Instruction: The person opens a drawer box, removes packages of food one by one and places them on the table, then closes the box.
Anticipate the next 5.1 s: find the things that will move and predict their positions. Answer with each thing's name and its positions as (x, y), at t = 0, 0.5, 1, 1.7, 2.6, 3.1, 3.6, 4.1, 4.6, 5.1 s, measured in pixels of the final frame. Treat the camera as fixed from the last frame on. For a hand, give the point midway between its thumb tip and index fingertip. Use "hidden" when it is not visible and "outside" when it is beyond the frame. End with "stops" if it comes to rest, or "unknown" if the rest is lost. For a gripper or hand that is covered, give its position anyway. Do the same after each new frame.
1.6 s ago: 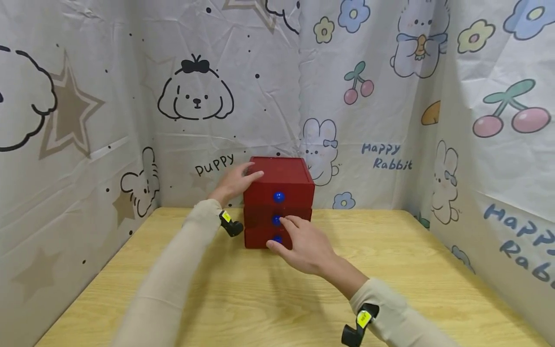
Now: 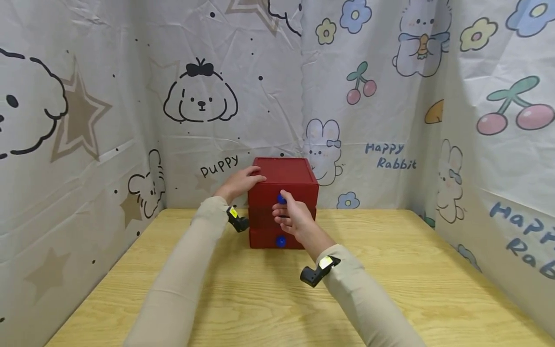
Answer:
red drawer with blue knob: (283, 196) (282, 199) (284, 203) (284, 208) (285, 214) (286, 219) (287, 220) (287, 225) (287, 229) (287, 229)
right hand: (277, 199) (277, 202) (278, 207) (278, 214) (279, 222) (279, 227) (280, 229) (281, 235) (280, 240) (280, 242)

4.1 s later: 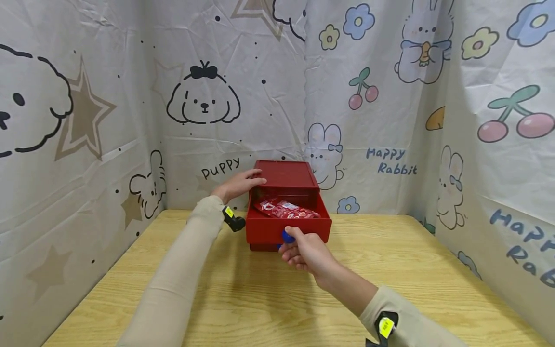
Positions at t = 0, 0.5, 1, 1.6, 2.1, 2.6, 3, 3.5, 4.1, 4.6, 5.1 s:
red spouted food pouch: (286, 210) (286, 210) (286, 210) (286, 210) (286, 210) (286, 210) (286, 210) (267, 208) (268, 207) (268, 201) (271, 199)
right hand: (282, 237) (281, 242) (282, 245) (289, 247) (293, 214) (278, 198) (272, 198) (274, 209) (276, 212) (276, 207) (284, 205)

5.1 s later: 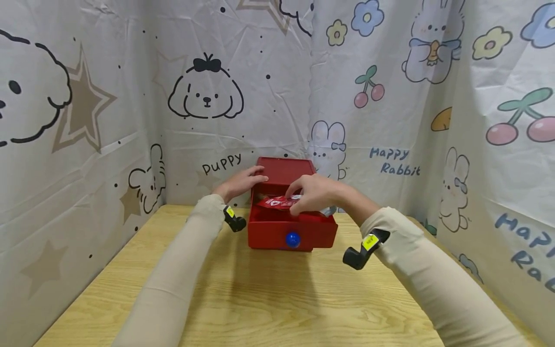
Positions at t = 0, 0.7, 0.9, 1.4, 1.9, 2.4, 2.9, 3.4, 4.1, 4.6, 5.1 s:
red spouted food pouch: (286, 202) (297, 201) (305, 198) (327, 177) (345, 166) (352, 165) (353, 168) (356, 179) (357, 204) (356, 223) (355, 230)
right hand: (287, 205) (299, 204) (305, 200) (324, 178) (341, 169) (347, 168) (350, 173) (354, 185) (354, 210) (353, 227) (353, 234)

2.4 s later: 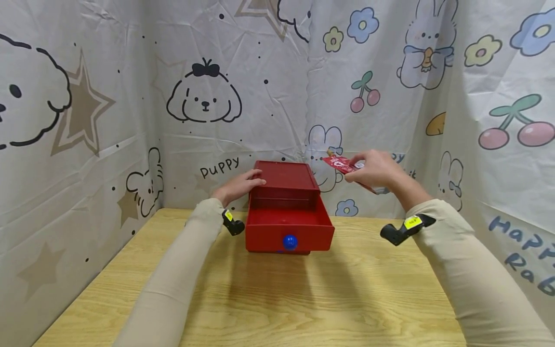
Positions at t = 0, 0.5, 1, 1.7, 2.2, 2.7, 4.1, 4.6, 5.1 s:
red spouted food pouch: (349, 168) (348, 171) (350, 182) (352, 206) (352, 224) (351, 232) (352, 240) (361, 242) (361, 242)
right hand: (344, 171) (346, 176) (350, 188) (350, 213) (350, 230) (350, 237) (351, 225) (349, 211) (350, 195)

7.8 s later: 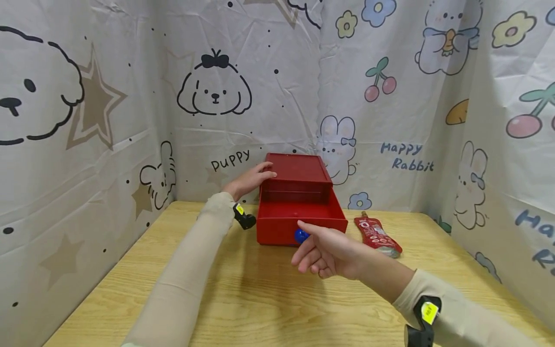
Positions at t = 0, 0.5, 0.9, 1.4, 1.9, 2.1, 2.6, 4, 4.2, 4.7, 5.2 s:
red drawer with blue knob: (299, 227) (301, 227) (300, 225) (300, 220) (299, 216) (299, 214) (296, 211) (296, 204) (295, 202) (296, 198) (296, 196)
right hand: (295, 240) (293, 239) (294, 234) (293, 229) (294, 224) (293, 221) (290, 218) (290, 209) (290, 207) (291, 203) (290, 200)

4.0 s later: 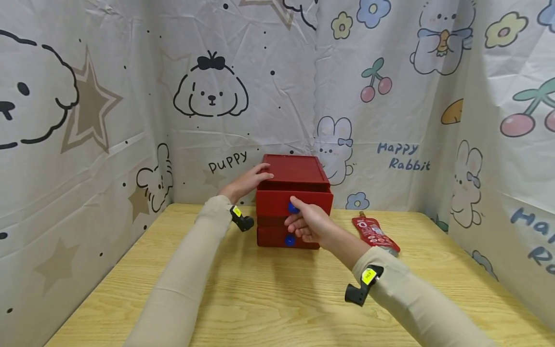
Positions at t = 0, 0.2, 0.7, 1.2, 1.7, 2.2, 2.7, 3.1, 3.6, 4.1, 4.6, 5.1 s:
right hand: (287, 210) (288, 208) (288, 203) (288, 201) (287, 199) (288, 197) (293, 204) (294, 218) (282, 217) (283, 217) (283, 220) (284, 222)

